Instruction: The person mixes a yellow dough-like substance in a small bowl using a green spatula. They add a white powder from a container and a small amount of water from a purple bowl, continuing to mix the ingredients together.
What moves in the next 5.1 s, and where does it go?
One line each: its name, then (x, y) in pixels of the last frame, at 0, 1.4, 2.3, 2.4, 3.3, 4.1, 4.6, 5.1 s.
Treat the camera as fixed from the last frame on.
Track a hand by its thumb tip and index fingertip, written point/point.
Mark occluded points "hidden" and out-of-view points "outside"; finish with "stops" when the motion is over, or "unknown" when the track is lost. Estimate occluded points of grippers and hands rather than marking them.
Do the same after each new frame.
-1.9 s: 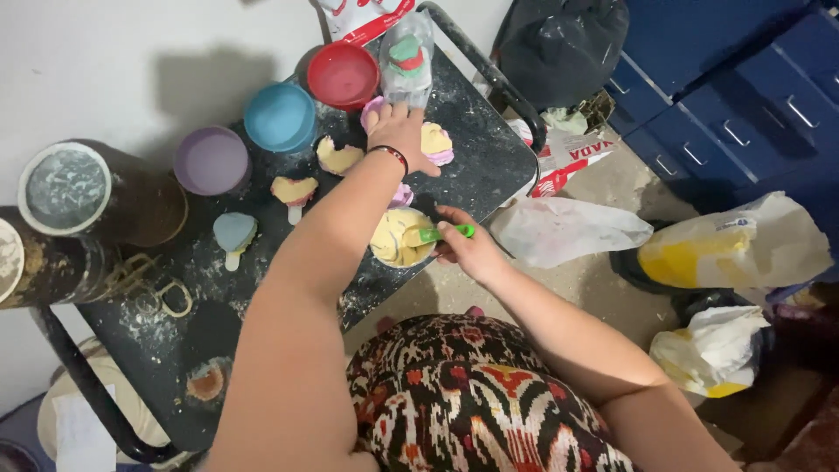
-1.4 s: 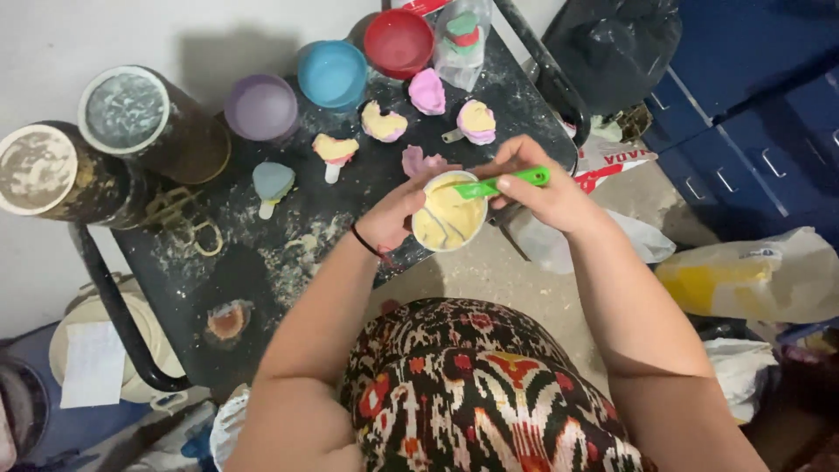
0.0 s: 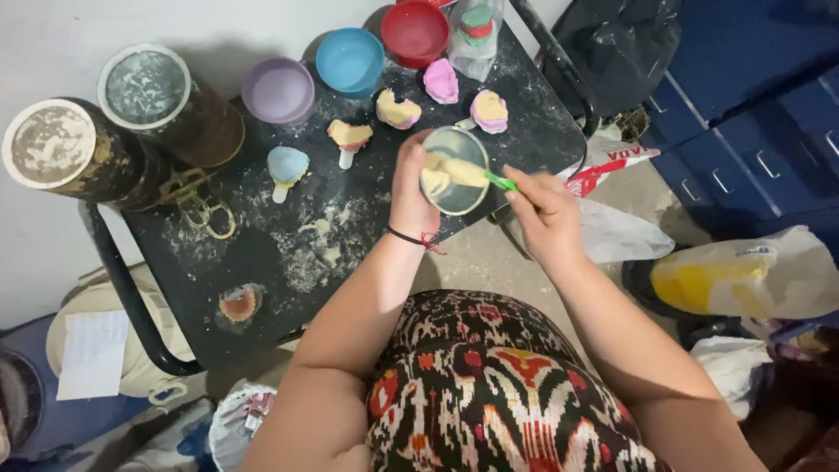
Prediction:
small clear mixing bowl: (452, 170) (356, 170) (421, 160) stops
green spatula: (488, 177) (391, 214) (509, 112) (508, 104) (508, 107) (514, 96) (513, 111) (513, 115)
left hand: (419, 144)/(430, 132) (317, 167)/(342, 135) (393, 144)/(399, 137) (393, 142)/(400, 136) stops
right hand: (510, 192)/(509, 170) (407, 232)/(406, 222) (526, 130)/(525, 111) (525, 124)/(525, 104) (521, 132)/(523, 116) (531, 122)/(532, 110) (531, 136)/(532, 119) (532, 136)/(530, 118)

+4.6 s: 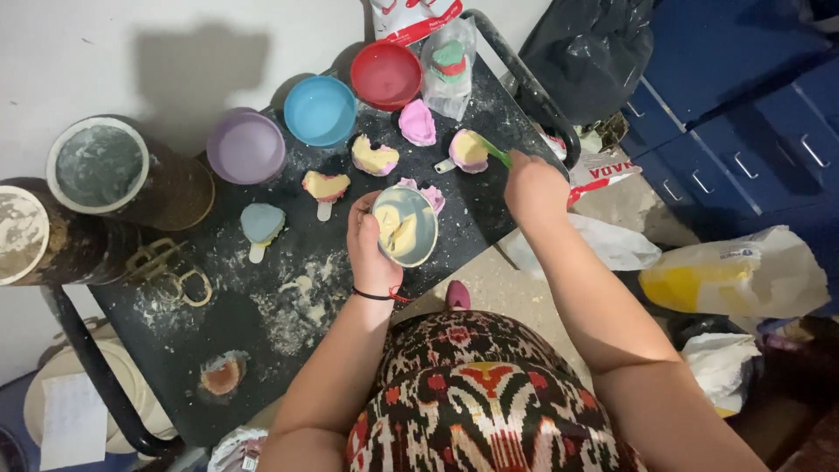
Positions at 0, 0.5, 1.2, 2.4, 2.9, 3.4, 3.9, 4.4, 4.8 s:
small clear mixing bowl: (402, 227) (407, 229) (401, 231) (393, 214) (398, 215) (399, 216) (397, 214) (369, 225) (342, 263)
green spatula: (497, 153) (497, 158) (487, 161) (493, 147) (491, 155) (497, 158) (511, 152) (461, 221) (420, 262)
left hand: (369, 212)/(378, 198) (373, 214)/(382, 196) (366, 217)/(378, 200) (354, 202)/(369, 181) (358, 202)/(374, 181) (359, 204)/(376, 188) (357, 198)/(373, 181) (330, 202)/(349, 192) (308, 244)/(322, 233)
right hand: (517, 179)/(516, 161) (517, 179)/(514, 160) (506, 175)/(504, 162) (510, 165)/(510, 149) (506, 167)/(504, 153) (517, 167)/(511, 154) (532, 169)/(527, 151) (495, 224)/(483, 218) (442, 263)/(441, 261)

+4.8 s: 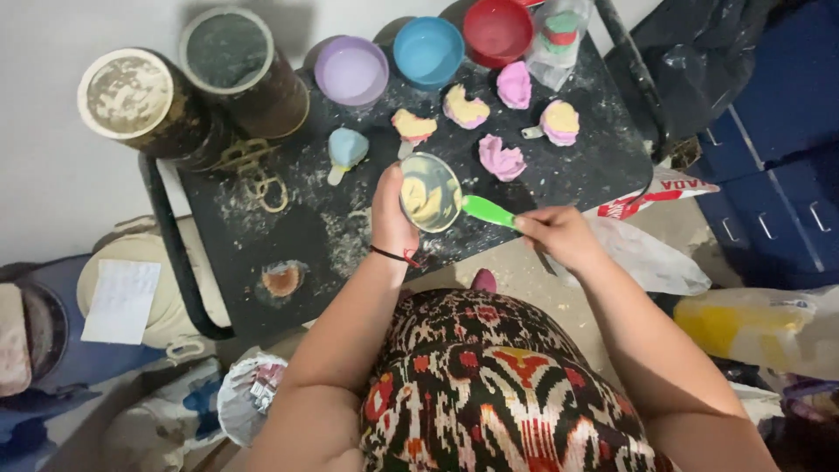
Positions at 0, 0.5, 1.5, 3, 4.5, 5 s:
small clear mixing bowl: (429, 193) (410, 222) (407, 247) (473, 203) stops
green spatula: (496, 214) (489, 204) (502, 194) (560, 169) hidden (440, 242)
brown canister of white powder with cream rim: (151, 109) (151, 109) (151, 109) (163, 108) (397, 227) (400, 229)
left hand: (398, 169)/(410, 163) (394, 216)/(386, 198) (361, 234)/(393, 225) (168, 129)/(118, 109) (429, 278)/(420, 251) (436, 281)/(427, 257)
right hand: (519, 219)/(516, 218) (495, 214)/(478, 231) (513, 212)/(492, 223) (562, 201)/(560, 207) (431, 225)/(424, 221) (430, 244)/(424, 235)

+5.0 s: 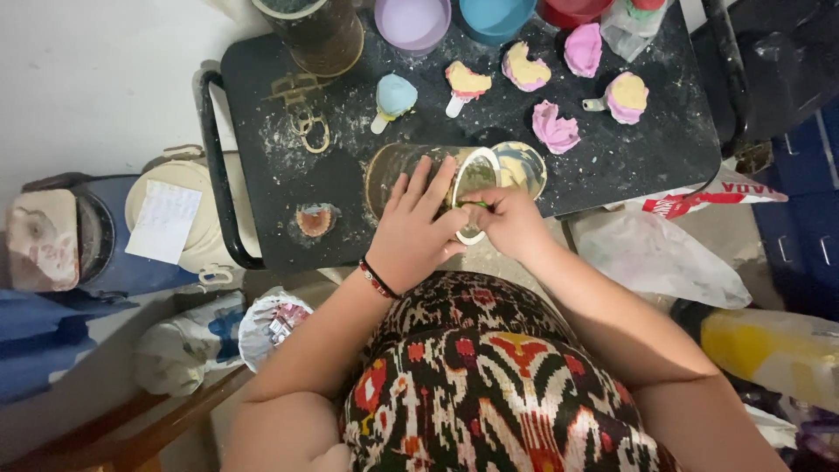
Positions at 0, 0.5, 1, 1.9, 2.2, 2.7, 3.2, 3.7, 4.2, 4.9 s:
green spatula: (475, 205) (478, 199) (565, 174) (501, 205) (481, 215) (475, 204) (566, 172) (547, 183) (520, 190) (486, 199)
brown canister of white powder with cream rim: (435, 187) (428, 185) (426, 172) (431, 197) (434, 200) (430, 189) (422, 171) (421, 182) (432, 198) (430, 188)
left hand: (464, 243)/(460, 216) (460, 235)/(449, 212) (455, 217)/(437, 188) (464, 252)/(459, 230) (468, 252)/(465, 232) (465, 238)/(457, 219) (452, 215)/(431, 191) (455, 229)/(434, 199) (466, 252)/(463, 233) (465, 240)/(455, 217)
right hand: (464, 205)/(459, 195) (505, 196)/(503, 187) (601, 180)/(600, 169) (470, 207)/(478, 208) (473, 217)/(464, 207) (499, 203)/(497, 193) (601, 178)/(598, 166) (579, 203)/(574, 192) (463, 218)/(455, 206) (511, 197)/(510, 186)

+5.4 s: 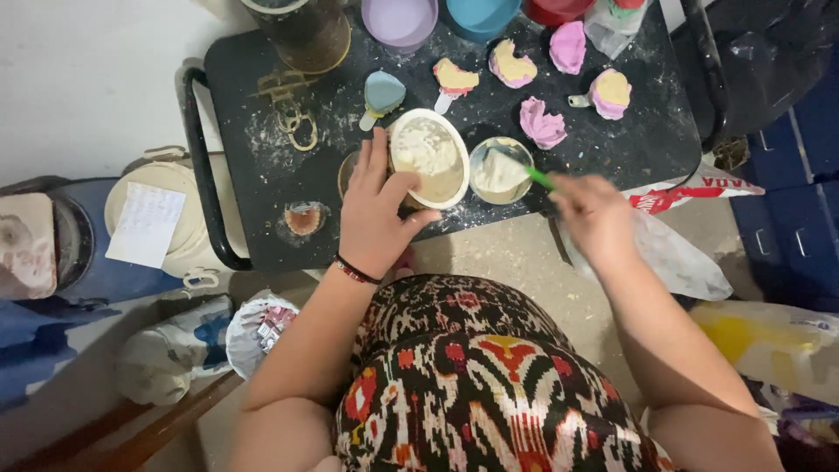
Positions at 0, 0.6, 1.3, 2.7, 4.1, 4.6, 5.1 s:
green spatula: (535, 174) (446, 180) (457, 211) (531, 180) (513, 181) (523, 178) (549, 174)
brown canister of white powder with cream rim: (409, 167) (417, 185) (422, 192) (410, 178) (413, 183) (408, 174) (413, 184)
left hand: (437, 209)/(413, 183) (460, 239)/(439, 217) (460, 244)/(454, 227) (444, 224)/(423, 200) (456, 226)/(437, 207) (443, 221)/(417, 195) (447, 236)/(425, 219)
right hand: (551, 198)/(548, 180) (472, 192)/(459, 186) (470, 208)/(463, 198) (551, 188)/(546, 177) (546, 181)/(540, 169) (544, 196)/(536, 183) (583, 175)/(580, 162)

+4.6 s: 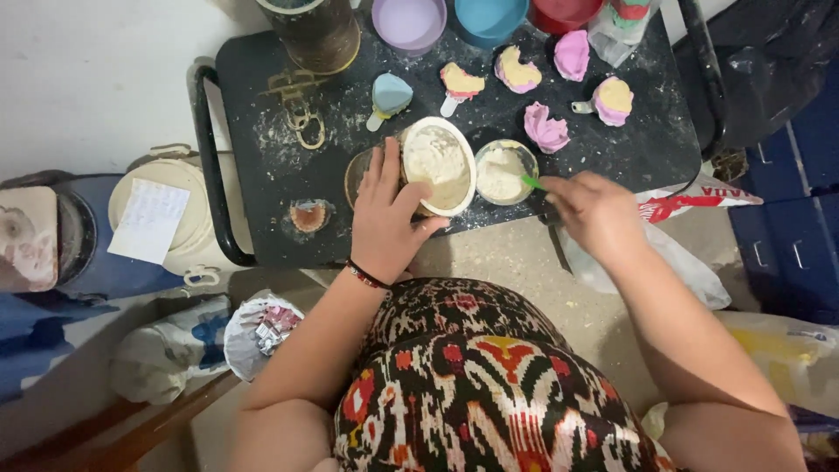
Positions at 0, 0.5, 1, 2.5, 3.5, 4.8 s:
small clear mixing bowl: (505, 173) (505, 173) (505, 173) (505, 173) (505, 173) (442, 171)
green spatula: (528, 180) (554, 174) (459, 217) (549, 189) (470, 200) (470, 200)
brown canister of white powder with cream rim: (416, 172) (420, 183) (426, 191) (396, 189) (197, 20) (207, 16)
purple bowl: (409, 20) (409, 20) (409, 20) (409, 20) (409, 20) (468, 53)
left hand: (449, 219)/(424, 192) (452, 235)/(431, 217) (460, 241)/(453, 224) (410, 236)/(384, 219) (218, 40)/(185, 34) (416, 184)/(415, 163)
right hand: (548, 198)/(540, 185) (588, 176)/(585, 164) (469, 211)/(460, 203) (563, 146)/(559, 168) (493, 109)/(494, 83) (480, 108)/(500, 89)

